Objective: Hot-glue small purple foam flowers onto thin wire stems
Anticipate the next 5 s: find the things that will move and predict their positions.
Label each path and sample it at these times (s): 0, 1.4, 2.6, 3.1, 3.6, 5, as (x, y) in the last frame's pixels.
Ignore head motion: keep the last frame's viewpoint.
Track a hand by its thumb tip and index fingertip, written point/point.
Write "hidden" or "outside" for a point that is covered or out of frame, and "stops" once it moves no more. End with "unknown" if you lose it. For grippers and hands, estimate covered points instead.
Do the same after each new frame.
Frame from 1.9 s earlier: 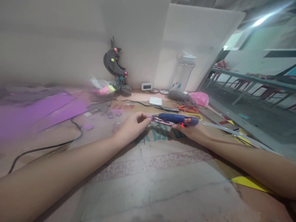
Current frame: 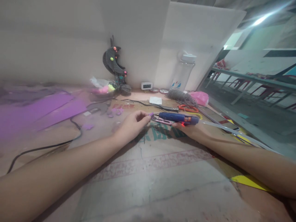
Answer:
small purple foam flower: (151, 115) (151, 114) (149, 113) (153, 116) (155, 119) (154, 121)
blue hot glue gun: (177, 118) (165, 92) stops
thin wire stem: hidden hidden hidden (159, 113) (159, 117) (164, 121)
left hand: (153, 116)/(149, 121) (151, 115)/(148, 120) (150, 114)/(147, 118) (154, 118)/(150, 123) (155, 120)/(152, 123) (155, 122)/(152, 125)
right hand: (172, 123)/(174, 123) (166, 97)/(168, 96) (154, 131)/(148, 132) (162, 113)/(161, 115) (158, 113)/(160, 117) (161, 118)/(156, 119)

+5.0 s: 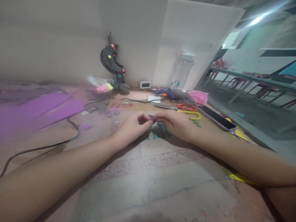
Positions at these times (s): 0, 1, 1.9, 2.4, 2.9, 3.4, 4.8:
thin wire stem: (163, 120) (159, 119) (158, 116) (158, 115) (157, 115) hidden hidden
left hand: (154, 122)/(151, 124) (154, 121)/(156, 123) (154, 119)/(153, 122) (153, 117)/(152, 120) (153, 116)/(151, 118) (153, 116)/(151, 119) (154, 117)/(152, 123)
right hand: (160, 117)/(155, 118) (158, 118)/(156, 118) (158, 118)/(156, 119) (158, 118)/(153, 115) (155, 116)/(154, 117) stops

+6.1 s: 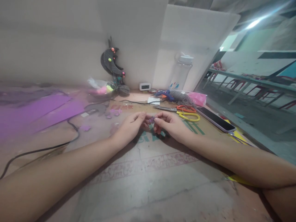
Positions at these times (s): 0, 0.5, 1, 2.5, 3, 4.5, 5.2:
small purple foam flower: (152, 120) (155, 115) (155, 116) (153, 118) (151, 115) (149, 115) (151, 117)
left hand: (149, 114)/(151, 121) (146, 115)/(144, 116) (143, 114)/(145, 114) (151, 118)/(154, 121) (150, 117)/(149, 120) stops
right hand: (152, 120)/(155, 122) (157, 114)/(157, 116) (155, 116)/(156, 118) (153, 118)/(155, 120) (153, 119)/(155, 117) (159, 111)/(157, 116) (171, 98)/(171, 96)

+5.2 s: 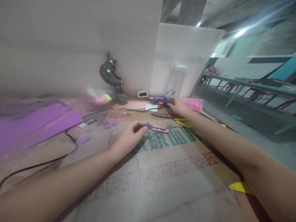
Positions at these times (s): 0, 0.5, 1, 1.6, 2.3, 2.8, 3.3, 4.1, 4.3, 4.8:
blue hot glue gun: (161, 101) (162, 97) (176, 104) (174, 113) (171, 126) stops
right hand: (168, 104)/(168, 103) (162, 103)/(163, 104) (170, 110)/(170, 113) (168, 118)/(167, 123) (165, 131)/(165, 130) (165, 131)/(166, 131) (166, 130)/(169, 131) unknown

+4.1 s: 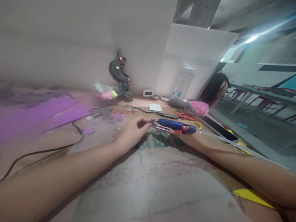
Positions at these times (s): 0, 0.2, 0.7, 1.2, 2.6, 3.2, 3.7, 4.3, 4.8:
blue hot glue gun: (176, 126) (177, 126) (176, 125) (175, 125) (166, 101) stops

